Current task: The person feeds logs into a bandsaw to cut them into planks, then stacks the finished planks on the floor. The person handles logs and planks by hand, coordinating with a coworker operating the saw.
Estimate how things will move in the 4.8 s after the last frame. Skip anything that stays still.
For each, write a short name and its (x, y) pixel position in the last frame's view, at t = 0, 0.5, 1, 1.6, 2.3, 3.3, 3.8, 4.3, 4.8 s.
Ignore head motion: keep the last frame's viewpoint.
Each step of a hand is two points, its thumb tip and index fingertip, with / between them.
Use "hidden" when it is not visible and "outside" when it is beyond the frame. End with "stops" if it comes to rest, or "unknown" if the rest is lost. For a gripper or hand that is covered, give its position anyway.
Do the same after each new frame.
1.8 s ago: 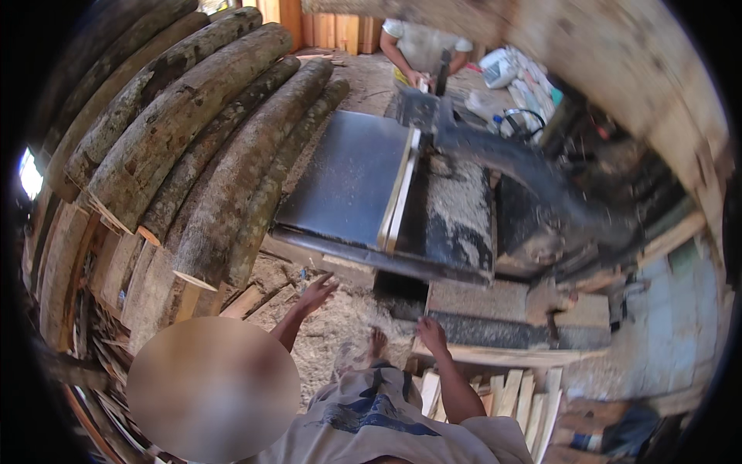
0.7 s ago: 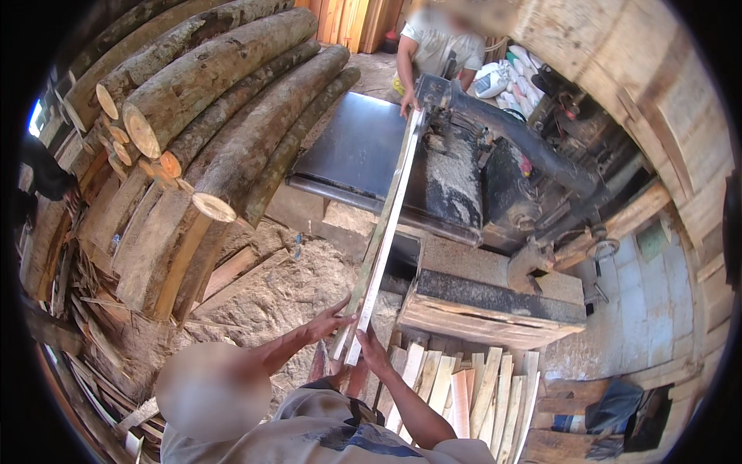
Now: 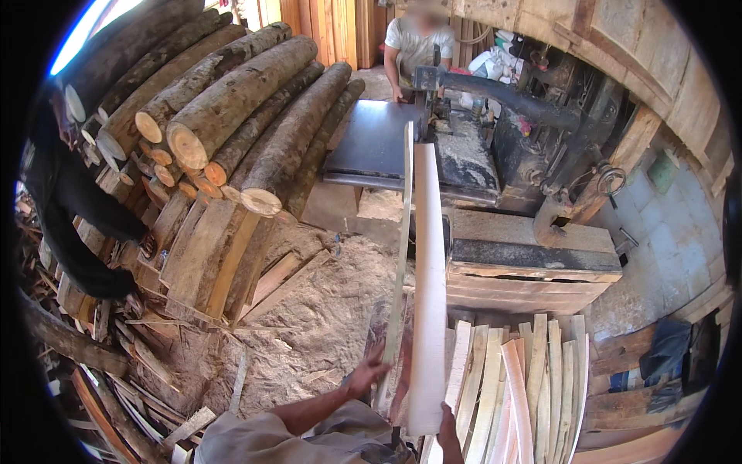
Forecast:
pale sawn plank: (429, 284) (399, 324) (558, 404) stops
bark-edged plank: (402, 261) hidden hidden (422, 130) (418, 163) (408, 226) (424, 369) (468, 424) (487, 407)
thin pinkish offcut strip: hidden hidden hidden hidden hidden hidden (361, 324) (343, 347) (332, 347)
pale tapered wood sliver: hidden hidden hidden hidden hidden hidden (365, 188) (355, 326) (355, 326)
left hand: (393, 362)/(382, 341) (404, 241)/(405, 242) (523, 366)/(527, 358) (338, 275)/(335, 273) (416, 184)/(410, 191) (398, 288)/(393, 279) (368, 339)/(378, 341) (341, 358)/(342, 353) (323, 373)/(315, 364)
right hand: (441, 405)/(429, 403) (442, 458)/(438, 461) outside (439, 320)/(439, 324) (408, 215)/(413, 227) (386, 322)/(398, 302) outside outside (493, 453)/(500, 456)

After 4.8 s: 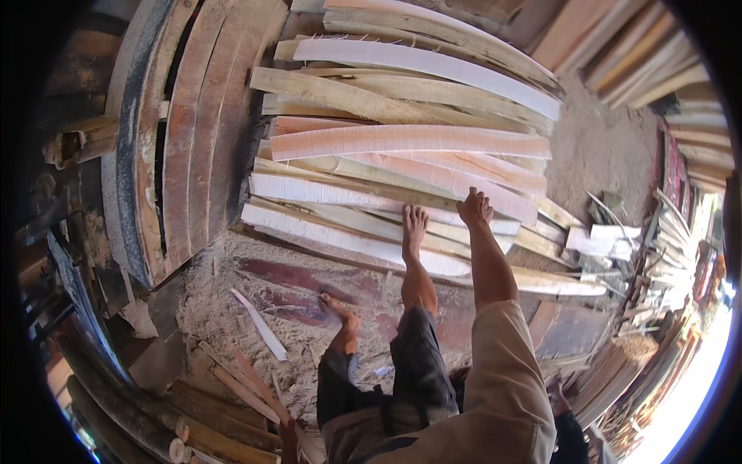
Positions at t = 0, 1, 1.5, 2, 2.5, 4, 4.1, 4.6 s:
bark-edged plank: (377, 189) (394, 181) stops
thin pinkish offcut strip: (269, 398) (285, 325) (557, 310) hidden hidden hidden hidden hidden
thick log: (125, 405) (125, 405) (125, 405) (125, 405) (125, 405) (125, 405) (125, 405) (95, 329)
left hand: (293, 413)/(288, 410) (302, 354)/(307, 348) (320, 368)/(318, 352) (287, 386)/(286, 376) (254, 404)/(257, 399) (299, 404)/(304, 399) (266, 396)/(271, 389) (118, 375)/(130, 357)
right hand: (460, 204)/(472, 191) (343, 282)/(349, 262) (553, 308)/(554, 306) (351, 256)/(354, 253) (194, 283)/(198, 275) (276, 328)/(280, 316) (256, 325)/(259, 312) (117, 314)/(135, 317)

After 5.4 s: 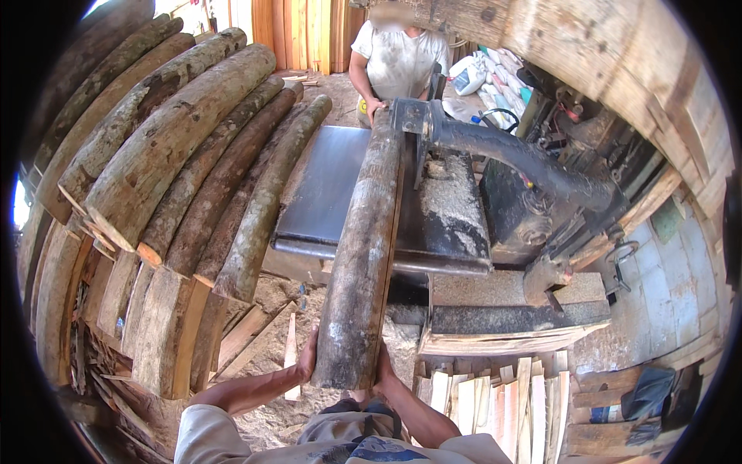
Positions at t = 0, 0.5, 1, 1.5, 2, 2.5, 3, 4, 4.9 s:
thick log: (365, 238) (346, 403) (348, 415) (360, 227) (364, 188) (364, 188) (364, 188) (369, 184) (352, 342)
long grey bark slab: hidden hidden (407, 354) (427, 353) (402, 408) hidden hidden hidden hidden
left hand: (315, 327)/(337, 332) (304, 402)/(333, 403) (336, 452)/(362, 458) (312, 309)/(341, 317) (404, 284)/(409, 291) outside (331, 381)/(329, 365) (327, 262)/(340, 279) (308, 385)/(332, 389)
right hand: (379, 339)/(355, 340) (372, 404)/(348, 403) (411, 457)/(398, 449) outside outside unknown

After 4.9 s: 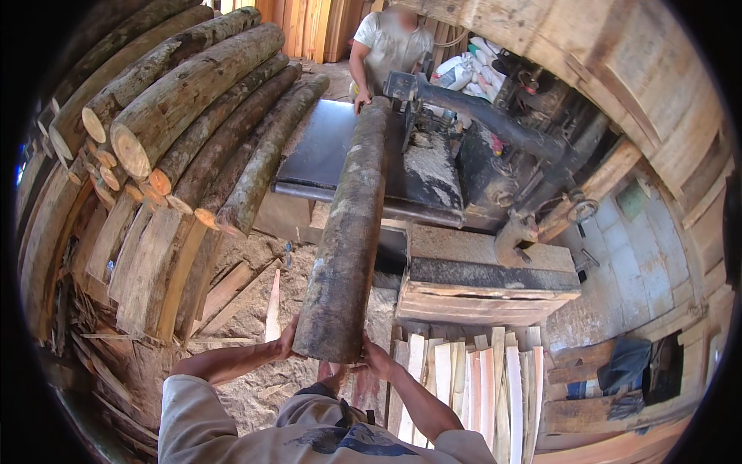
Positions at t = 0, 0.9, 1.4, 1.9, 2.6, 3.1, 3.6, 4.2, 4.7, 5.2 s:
thick log: (351, 226) (341, 311) (366, 149) (401, 108) (401, 108) (401, 108) (401, 108) (398, 136) (399, 168) (396, 244)
dark bark slab: hidden (407, 313) (400, 313) (404, 410) hidden hidden hidden hidden hidden hidden
narrow lichen-spotted split log: hidden hidden hidden hidden hidden hidden (371, 150) (366, 177) (365, 194) (359, 240)
left hand: (298, 307)/(319, 319) (297, 397)/(320, 406) (291, 231)/(318, 245) (408, 284)/(407, 275) (333, 348)/(331, 340) (288, 395)/(288, 397) (329, 264)/(326, 268) (350, 194)/(350, 215) (340, 242)/(350, 252) (319, 314)/(340, 322)
right hand: (364, 333)/(348, 340) (423, 441)/(419, 447) (437, 446)/outside outside (399, 400)/(397, 396) (399, 388)/(399, 388) (414, 270)/(414, 277) (404, 200)/(399, 212) (397, 257)/(390, 261) (389, 335)/(388, 322)

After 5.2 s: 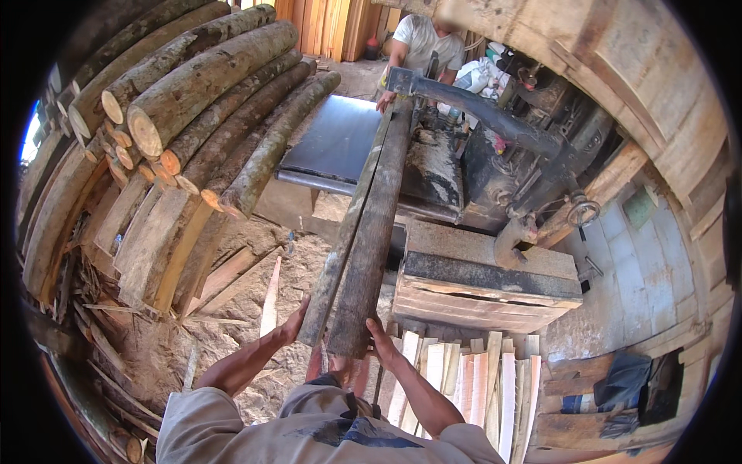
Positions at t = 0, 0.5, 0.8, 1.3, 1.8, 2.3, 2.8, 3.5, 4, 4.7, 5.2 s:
thick log: (376, 226) (358, 303) (365, 281) (338, 298) (262, 312) (294, 157) (297, 147) stops
narrow lichen-spotted split log: (348, 226) (332, 288) (356, 215) (368, 101) (368, 101) (368, 101) (368, 101) (364, 144) (339, 226) (359, 179) hidden
long thin bark strip: hidden hidden hidden hidden hidden hidden hidden hidden hidden (396, 288) outside
left hand: (305, 295)/(327, 306) (301, 365)/(320, 368) (325, 285)/(340, 294) (302, 395)/(310, 381) (237, 409)/(258, 407) (227, 240)/(248, 241) (304, 264)/(304, 271) (335, 248)/(326, 239) (309, 333)/(305, 313) (321, 269)/(312, 263) (399, 403)/(396, 410)
right hand: (370, 320)/(373, 311) (353, 407)/(362, 386) (362, 430)/(362, 420) (329, 412)/(331, 404) (265, 412)/(296, 384) (334, 336)/(343, 333) (371, 274)/(373, 281) (362, 252)/(376, 249) (340, 335)/(360, 322) (382, 444)/(403, 432) outside

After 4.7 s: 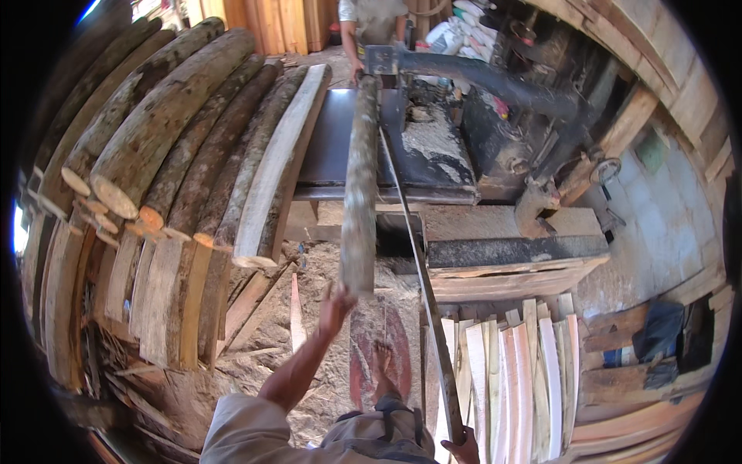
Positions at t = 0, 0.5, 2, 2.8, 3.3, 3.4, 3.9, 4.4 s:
narrow lichen-spotted split log: (361, 186) hidden (389, 175) (339, 363) (315, 352) (304, 343) (293, 213) (289, 143)
long thin bark strip: (424, 284) outside hidden hidden hidden hidden hidden hidden
thin pale wood shaving: hidden hidden hidden (329, 307) (267, 243) (267, 243) hidden hidden
left hand: (343, 290)/(331, 283) (454, 406)/(451, 412) (390, 278)/(372, 258) outside outside outside (290, 305)/(290, 307) (269, 263)/(281, 266)
right hand: (443, 445)/(461, 428) outside (402, 278)/(411, 269) outside/(354, 451) outside/(350, 459) (339, 448)/(346, 434) (324, 306)/(332, 298) (419, 360)/(422, 361)

